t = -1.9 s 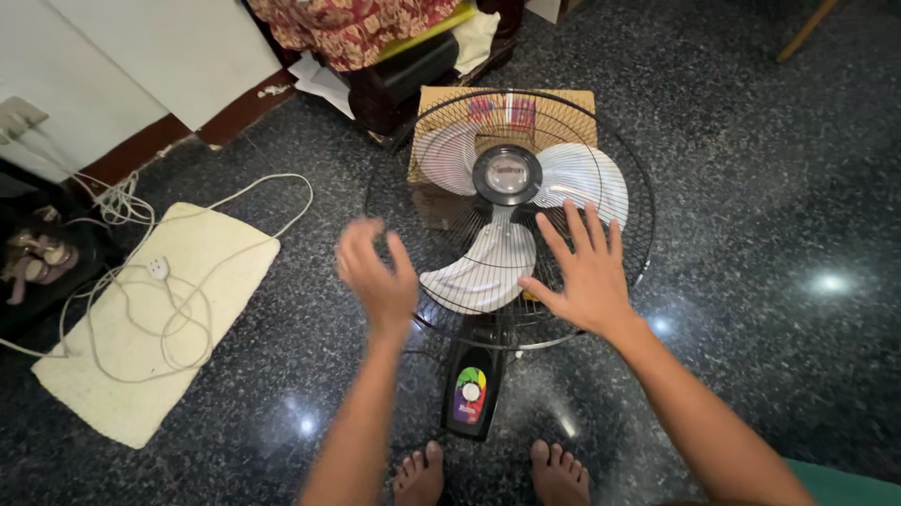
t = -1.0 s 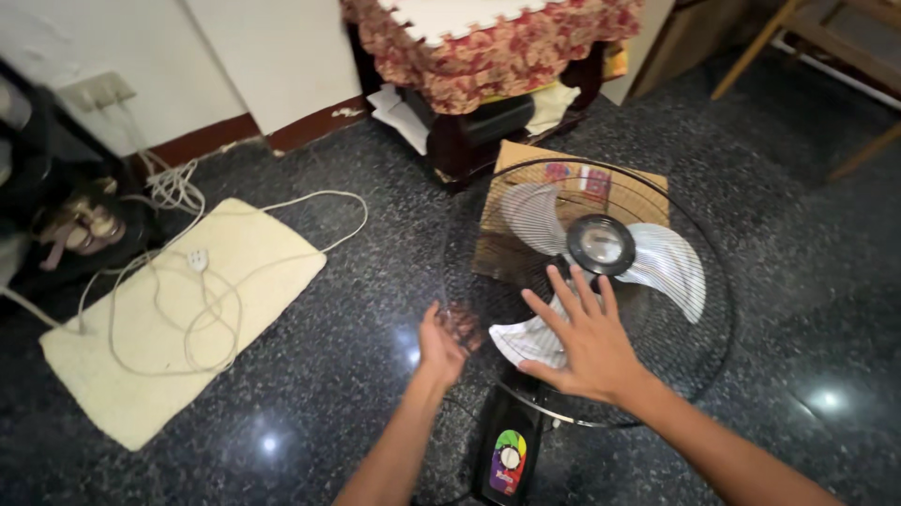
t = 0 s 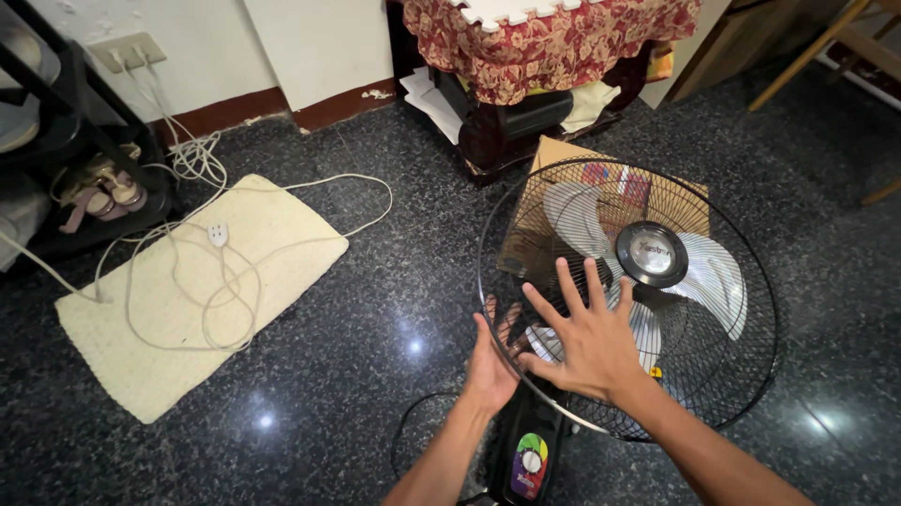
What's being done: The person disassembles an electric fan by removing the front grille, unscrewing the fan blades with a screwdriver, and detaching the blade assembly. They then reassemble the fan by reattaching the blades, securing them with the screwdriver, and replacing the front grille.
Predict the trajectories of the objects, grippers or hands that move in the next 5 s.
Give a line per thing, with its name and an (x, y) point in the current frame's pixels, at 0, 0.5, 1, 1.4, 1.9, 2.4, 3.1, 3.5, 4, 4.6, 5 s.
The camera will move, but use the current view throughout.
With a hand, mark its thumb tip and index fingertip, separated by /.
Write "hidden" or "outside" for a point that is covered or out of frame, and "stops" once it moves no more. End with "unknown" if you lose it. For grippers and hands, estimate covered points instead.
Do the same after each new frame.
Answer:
left hand: (474, 314)/(519, 303) (459, 238)/(477, 236) (489, 178)/(497, 180) (489, 178)/(499, 187) (554, 192)/(517, 171) (647, 217)/(643, 183) (664, 216)/(651, 180) (663, 214)/(652, 176) (663, 243)/(663, 199) (670, 259)/(667, 213) (710, 314)/(707, 254)
right hand: (523, 360)/(528, 285) (580, 307)/(583, 252) (585, 272)/(608, 210) (580, 267)/(608, 206) (592, 259)/(615, 209) (674, 263)/(683, 226) (888, 368)/(863, 342) (884, 364)/(855, 340) (747, 282)/(717, 264) (706, 208)/(704, 193) (734, 238)/(712, 226)

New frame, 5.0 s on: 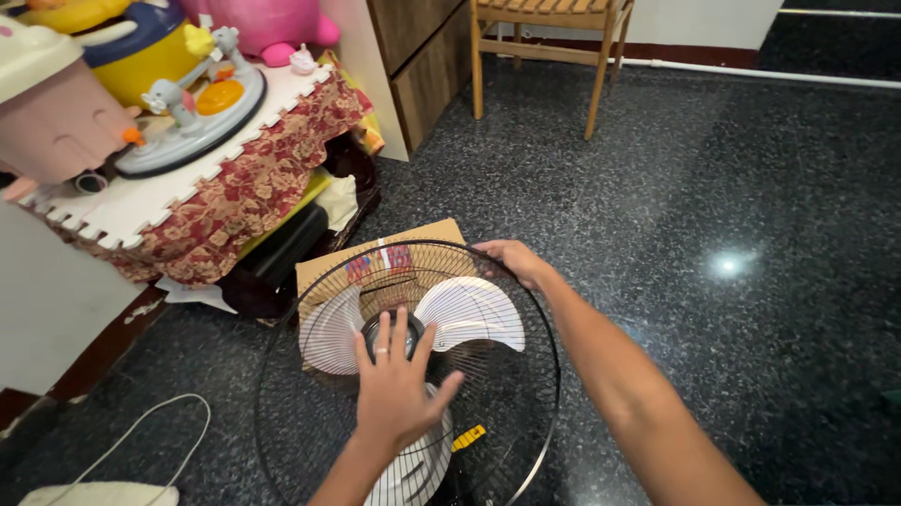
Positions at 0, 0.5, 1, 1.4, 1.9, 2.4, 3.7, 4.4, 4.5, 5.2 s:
left hand: (456, 374)/(425, 324) (467, 375)/(431, 321) (467, 371)/(434, 318) (464, 369)/(431, 318) (457, 371)/(435, 322) (457, 372)/(432, 325) outside outside outside (354, 498)/(366, 486)
right hand: (489, 252)/(471, 252) (488, 252)/(476, 256) (497, 247)/(491, 257) (531, 290)/(513, 278) (550, 366)/(544, 350) (552, 378)/(549, 363) (455, 478)/(432, 436) (449, 471)/(428, 426) (447, 474)/(431, 420) (423, 491)/(413, 407)

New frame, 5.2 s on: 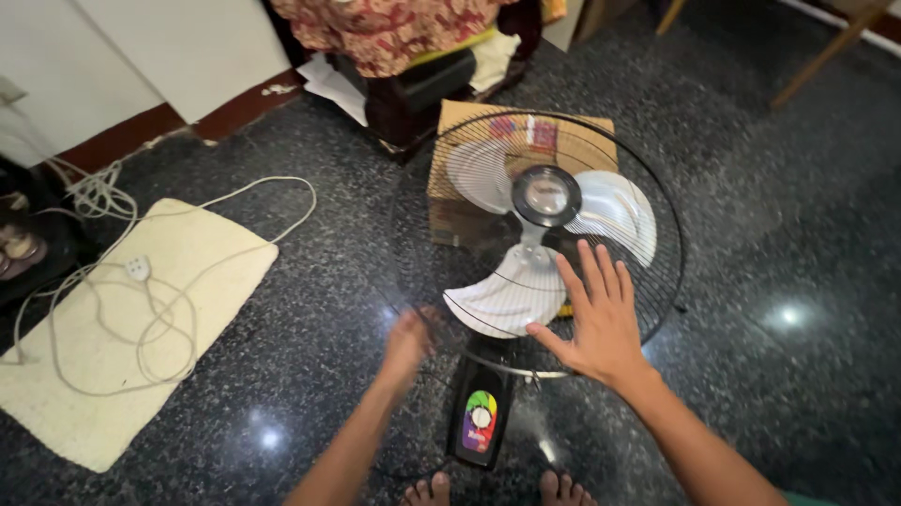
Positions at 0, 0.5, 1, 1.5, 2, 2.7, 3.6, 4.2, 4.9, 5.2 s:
round black wire front grille: (545, 195) (545, 195) (545, 195) (545, 195) (545, 195) (545, 195) (544, 199) (545, 201) (590, 203) (660, 209)
left hand: (425, 317)/(436, 314) (385, 273)/(399, 301) (390, 270)/(377, 300) (365, 207)/(383, 228) (410, 147)/(413, 170) (427, 150)/(421, 159) (439, 185)/(396, 164) (442, 179)/(401, 155) (418, 134)/(436, 146) (520, 66)/(551, 95)
right hand: (531, 327)/(560, 255) (446, 306)/(460, 215) (449, 306)/(454, 224) (468, 284)/(476, 215) (488, 271)/(505, 198) (484, 272)/(499, 196) (648, 217)/(682, 203) (648, 218)/(683, 202) (697, 222)/(717, 206) (735, 242)/(733, 227)

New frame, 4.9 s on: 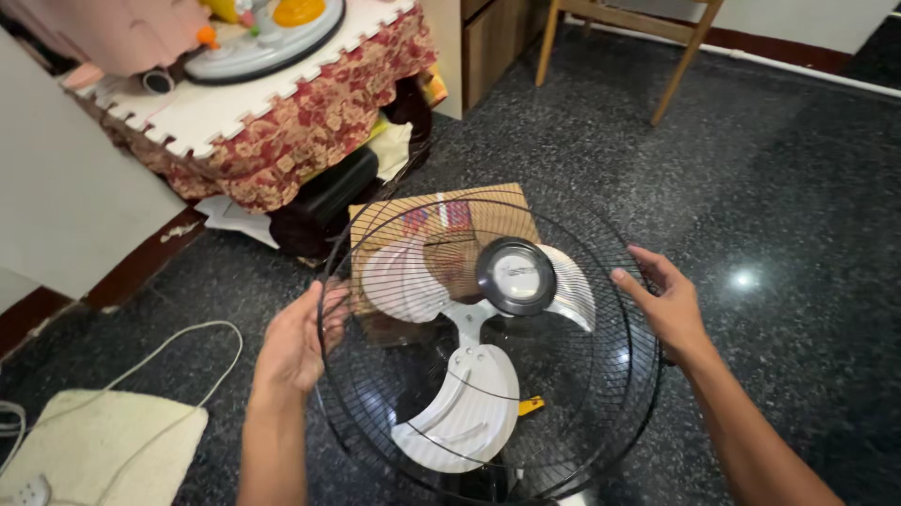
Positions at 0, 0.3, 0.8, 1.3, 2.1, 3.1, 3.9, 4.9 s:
round black wire front grille: (515, 278) (581, 265) (680, 285) (662, 309) (640, 332) stops
silver three-blade fan propeller: (469, 316) (469, 316) (469, 316) (469, 316) (467, 310) (452, 326) stops
yellow and black screwdriver: (517, 410) (517, 410) (517, 410) (517, 410) (517, 410) (517, 410) (517, 410) (541, 432)
left hand: (316, 278)/(341, 278) (384, 205)/(428, 215) (714, 176)/(702, 182) (787, 251)/(758, 243) (510, 331)/(509, 316) (447, 440)/(456, 389) (402, 327)/(404, 322) (454, 337)/(455, 310)
right hand: (617, 275)/(630, 249) (660, 276)/(653, 259) (758, 472)/(757, 359) (739, 410)/(761, 386) (689, 415)/(739, 388) (496, 396)/(494, 377) (503, 417)/(513, 414) (538, 454)/(519, 431)

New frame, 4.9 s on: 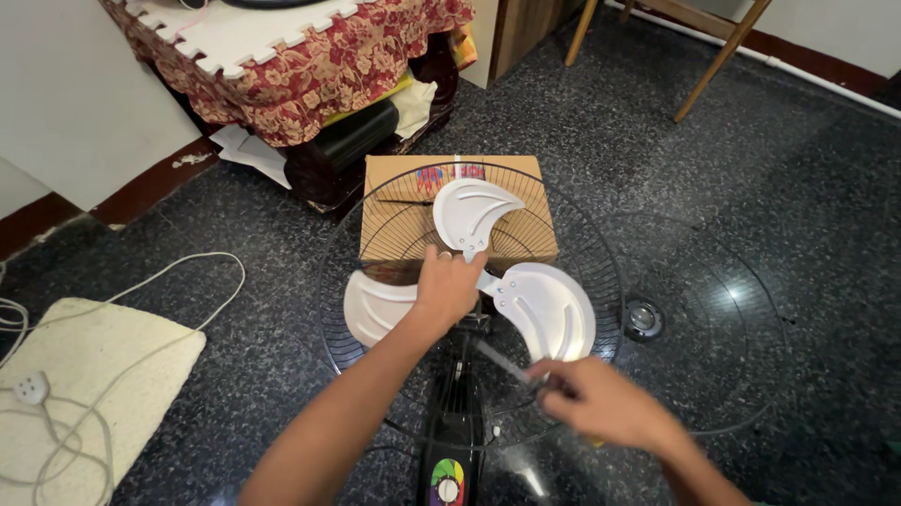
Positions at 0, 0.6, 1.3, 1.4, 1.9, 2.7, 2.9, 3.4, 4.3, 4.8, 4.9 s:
yellow and black screwdriver: (546, 384) (573, 336) (541, 351) (540, 351) (540, 351) (516, 357) (508, 357) (508, 355) stops
left hand: (470, 289)/(475, 264) (455, 275)/(457, 274) (470, 292)/(478, 259) (467, 290)/(478, 260) (465, 281)/(488, 264) (470, 280)/(467, 259) (467, 278)/(466, 256) (479, 291)/(476, 251) (475, 287)/(464, 252) (472, 279)/(467, 254) (470, 280)/(466, 256)
right hand: (544, 399)/(526, 378) (568, 343)/(568, 330) (539, 360)/(540, 346) (540, 361)/(542, 348) (540, 362)/(540, 347) (513, 366)/(512, 344) (504, 366)/(501, 345) (504, 361)/(502, 345) stops

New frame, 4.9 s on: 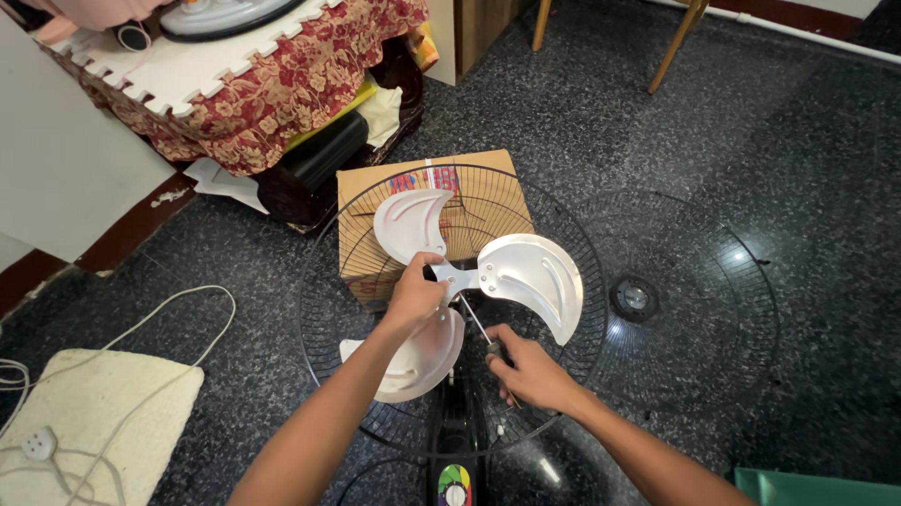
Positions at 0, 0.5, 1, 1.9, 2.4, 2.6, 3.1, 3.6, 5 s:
right hand: (488, 358)/(485, 343) (489, 357)/(485, 341) (490, 357)/(480, 343) (494, 352)/(479, 329) (494, 343)/(479, 328) (486, 351)/(481, 326) (490, 349)/(478, 337) (485, 349)/(475, 336) (487, 357)/(480, 322)

